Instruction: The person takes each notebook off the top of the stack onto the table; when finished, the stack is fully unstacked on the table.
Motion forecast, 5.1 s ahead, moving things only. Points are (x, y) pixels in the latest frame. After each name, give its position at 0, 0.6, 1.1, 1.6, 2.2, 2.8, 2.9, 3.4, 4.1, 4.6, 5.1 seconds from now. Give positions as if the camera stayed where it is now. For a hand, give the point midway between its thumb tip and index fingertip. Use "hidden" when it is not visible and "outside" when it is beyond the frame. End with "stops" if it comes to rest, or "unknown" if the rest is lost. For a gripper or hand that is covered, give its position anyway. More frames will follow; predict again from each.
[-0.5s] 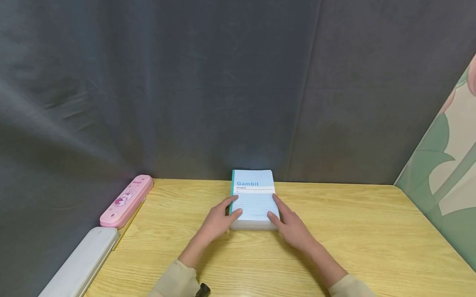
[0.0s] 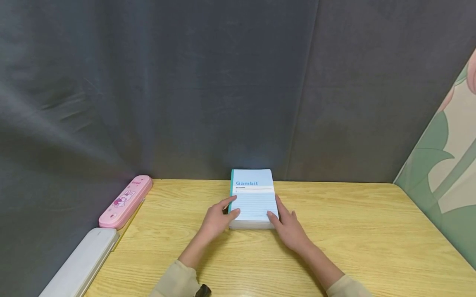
blue Gambit notebook: (252, 193) (250, 194) (242, 193) (232, 194) (211, 195) (190, 203) (188, 203) (177, 204) (169, 203) stops
left hand: (244, 203) (239, 201) (230, 201) (219, 201) (197, 206) (177, 211) (175, 212) (161, 213) (152, 213) (148, 213) (145, 211)

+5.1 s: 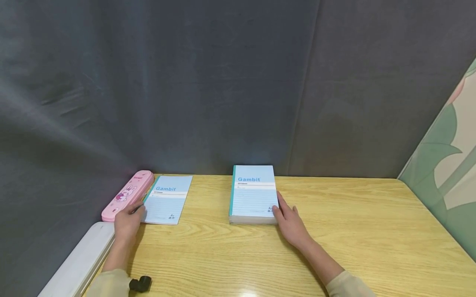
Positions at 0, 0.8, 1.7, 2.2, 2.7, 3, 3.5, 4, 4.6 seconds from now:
left hand: (147, 206) (163, 196) (212, 196) (234, 196) (243, 198) (242, 198) (240, 197) (236, 196) (232, 195)

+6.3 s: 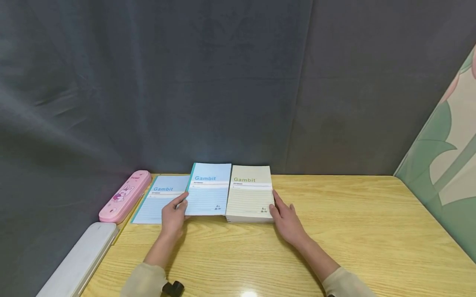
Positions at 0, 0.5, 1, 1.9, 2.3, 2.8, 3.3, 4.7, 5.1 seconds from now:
blue Gambit notebook: (208, 188) (205, 197) stops
left hand: (192, 197) (189, 203) (188, 204) (191, 204) (215, 202) (231, 205) (230, 206) (230, 193) (232, 194)

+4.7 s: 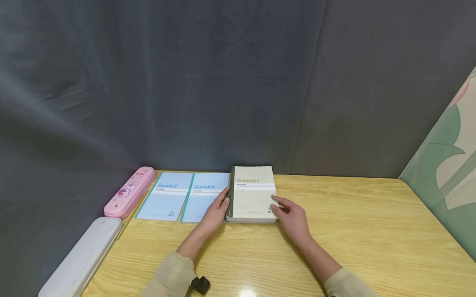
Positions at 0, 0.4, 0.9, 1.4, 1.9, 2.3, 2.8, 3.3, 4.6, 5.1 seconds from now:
beige Gambit notebook: (253, 191) (255, 193) (263, 191) (282, 192) (293, 195) (297, 196) (296, 200) (292, 198) stops
right hand: (277, 201) (280, 201) (290, 200) (308, 204) (320, 207) (324, 207) (321, 208) (319, 205) (291, 202) (277, 199)

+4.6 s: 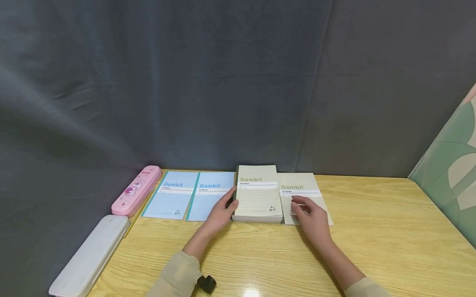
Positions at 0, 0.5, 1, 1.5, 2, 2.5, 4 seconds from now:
beige Gambit notebook: (257, 190) (257, 190) (256, 189) (258, 190) (260, 191) (266, 192) (317, 199)
right hand: (297, 201) (283, 198) (282, 204) (285, 201) (286, 201) (294, 201) (343, 209)

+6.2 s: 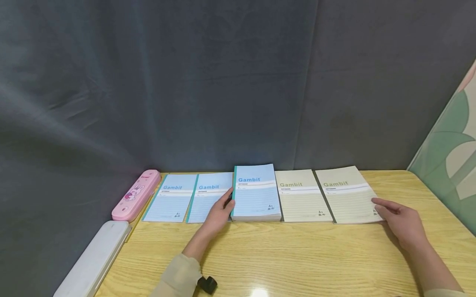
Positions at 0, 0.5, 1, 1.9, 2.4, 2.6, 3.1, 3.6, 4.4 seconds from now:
blue Gambit notebook: (256, 189) (256, 189) (256, 189) (256, 189) (256, 189) (255, 190) (258, 190) (258, 190) (267, 191)
right hand: (381, 203) (378, 208) (369, 199) (302, 198) (281, 198) (278, 202) (283, 202) (283, 202) (296, 200)

